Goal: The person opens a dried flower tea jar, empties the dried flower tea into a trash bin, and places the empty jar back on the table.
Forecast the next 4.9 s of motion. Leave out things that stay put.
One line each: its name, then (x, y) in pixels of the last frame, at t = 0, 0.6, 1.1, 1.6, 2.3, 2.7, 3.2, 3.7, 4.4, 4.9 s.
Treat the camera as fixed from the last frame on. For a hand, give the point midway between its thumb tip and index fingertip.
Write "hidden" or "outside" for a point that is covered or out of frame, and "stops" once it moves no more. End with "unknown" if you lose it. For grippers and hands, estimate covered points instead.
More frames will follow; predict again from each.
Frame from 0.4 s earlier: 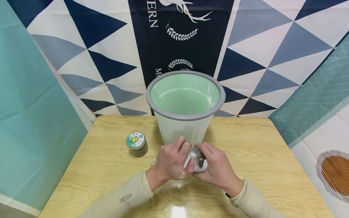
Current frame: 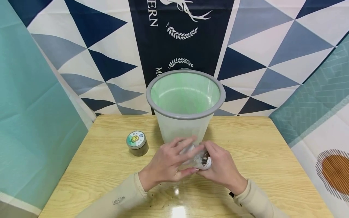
left hand: (206, 159) (204, 157) (199, 166) (196, 157) (199, 164) (193, 155) (198, 163) (197, 161) (196, 158) (192, 155)

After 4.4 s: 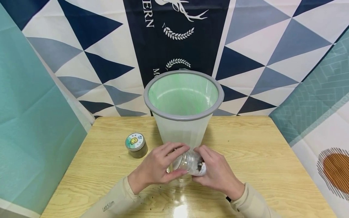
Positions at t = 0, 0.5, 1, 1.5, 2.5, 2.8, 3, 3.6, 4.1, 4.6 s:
tall clear flower tea jar: (197, 164) (201, 163) (204, 160) (208, 156) (231, 148) (231, 148) (231, 147) (235, 145) (241, 136) (254, 78)
clear jar lid with white liner: (178, 161) (178, 159) (165, 156) (146, 156) (136, 168) stops
left hand: (194, 159) (190, 157) (176, 157) (157, 155) (144, 169) (143, 169) (143, 170) (134, 159) (135, 120) (156, 85)
right hand: (198, 165) (201, 164) (202, 160) (207, 155) (228, 145) (229, 146) (228, 145) (233, 142) (237, 132) (250, 73)

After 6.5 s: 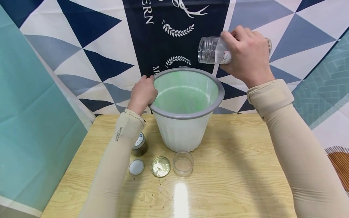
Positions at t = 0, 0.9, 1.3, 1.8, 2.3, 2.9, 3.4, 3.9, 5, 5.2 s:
tall clear flower tea jar: (231, 50) (232, 45) (232, 43) (231, 41) (231, 40) (231, 39) (227, 40) (225, 44) (222, 37) (223, 37)
right hand: (229, 47) (226, 40) (226, 37) (225, 34) (225, 33) (224, 32) (221, 38) (218, 42) (216, 34) (217, 34)

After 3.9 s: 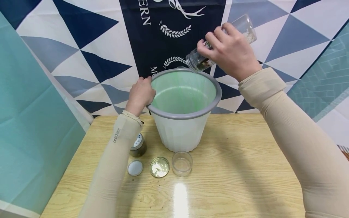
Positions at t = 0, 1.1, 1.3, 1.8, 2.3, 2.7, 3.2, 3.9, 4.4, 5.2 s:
tall clear flower tea jar: (221, 45) (218, 38) (219, 38) (220, 36) (225, 32) (223, 29) (221, 31) (223, 30) (220, 30) (213, 29)
right hand: (215, 43) (213, 35) (214, 35) (216, 33) (219, 28) (218, 23) (216, 25) (218, 24) (216, 26) (208, 27)

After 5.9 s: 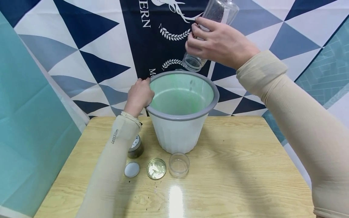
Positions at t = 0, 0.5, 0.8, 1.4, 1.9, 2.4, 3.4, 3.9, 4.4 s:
tall clear flower tea jar: (210, 35) (209, 36) (210, 36) (218, 39) (229, 48) (227, 54) (244, 102) (228, 122) (224, 128)
left hand: (155, 84) (155, 85) (155, 85) (155, 84) (155, 84) (156, 78) (232, 133) (226, 139) (225, 143)
right hand: (206, 36) (206, 39) (205, 37) (213, 38) (225, 45) (231, 51) (246, 100) (233, 120) (229, 126)

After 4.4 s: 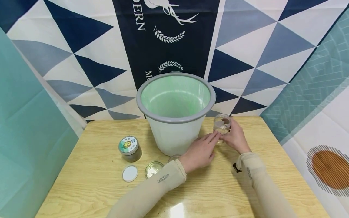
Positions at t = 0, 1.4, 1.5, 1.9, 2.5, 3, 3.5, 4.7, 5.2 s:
short tea jar with green and white label on its lid: (130, 149) (130, 149) (130, 149) (130, 149) (130, 149) (128, 149) (119, 146) (150, 169) (162, 168)
left hand: (223, 144) (221, 160) (214, 161) (166, 150) (125, 144) (136, 147) (131, 144) (168, 164) (177, 164)
right hand: (226, 127) (234, 124) (236, 123) (236, 126) (162, 158) (145, 151) (150, 150) (156, 160) (170, 156)

